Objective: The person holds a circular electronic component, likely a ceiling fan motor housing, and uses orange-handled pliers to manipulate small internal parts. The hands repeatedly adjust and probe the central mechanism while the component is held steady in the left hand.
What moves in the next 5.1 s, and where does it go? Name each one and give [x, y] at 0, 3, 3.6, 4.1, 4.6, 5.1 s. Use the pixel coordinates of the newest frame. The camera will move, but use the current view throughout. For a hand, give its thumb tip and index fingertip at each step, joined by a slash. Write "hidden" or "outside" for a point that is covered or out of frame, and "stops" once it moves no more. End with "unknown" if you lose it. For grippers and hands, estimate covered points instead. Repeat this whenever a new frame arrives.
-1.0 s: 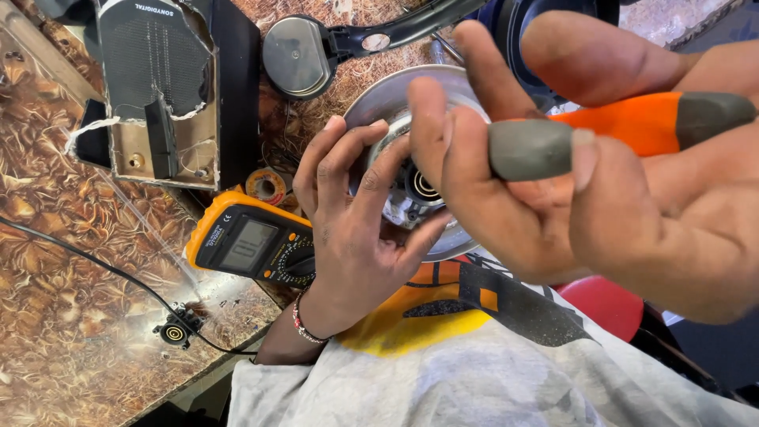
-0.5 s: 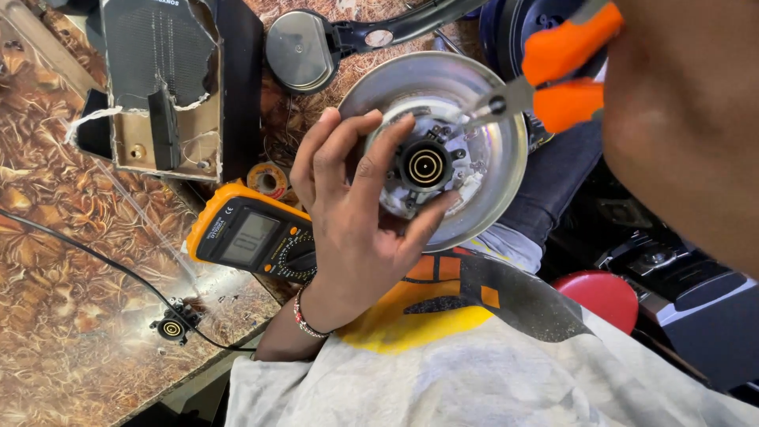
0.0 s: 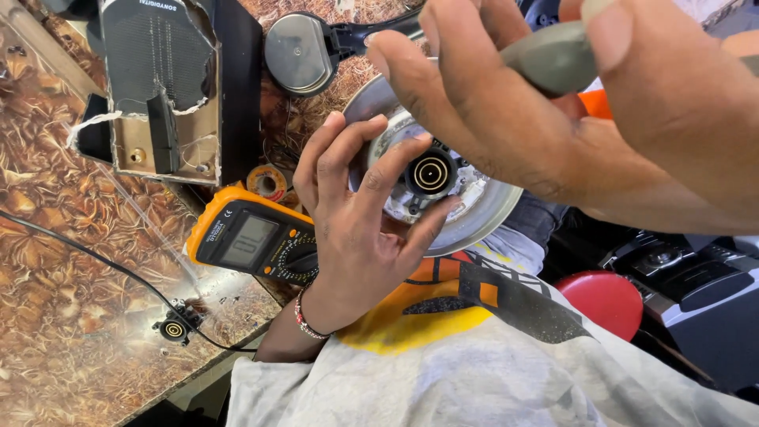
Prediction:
orange-handled pliers: [589, 101] [560, 114] [580, 105] [569, 107] [562, 108] [587, 76]
right hand: [378, 66]/[431, 74] [514, 27]/[396, 36] outside/[544, 56] unknown

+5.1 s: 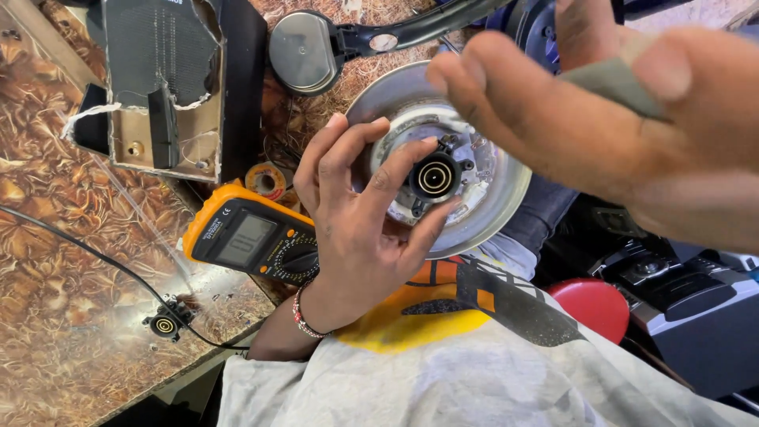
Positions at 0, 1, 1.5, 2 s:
orange-handled pliers: [599, 85] [564, 113] [561, 115] [559, 116]
right hand: [631, 54]/[549, 8] [630, 58]/[477, 35] unknown

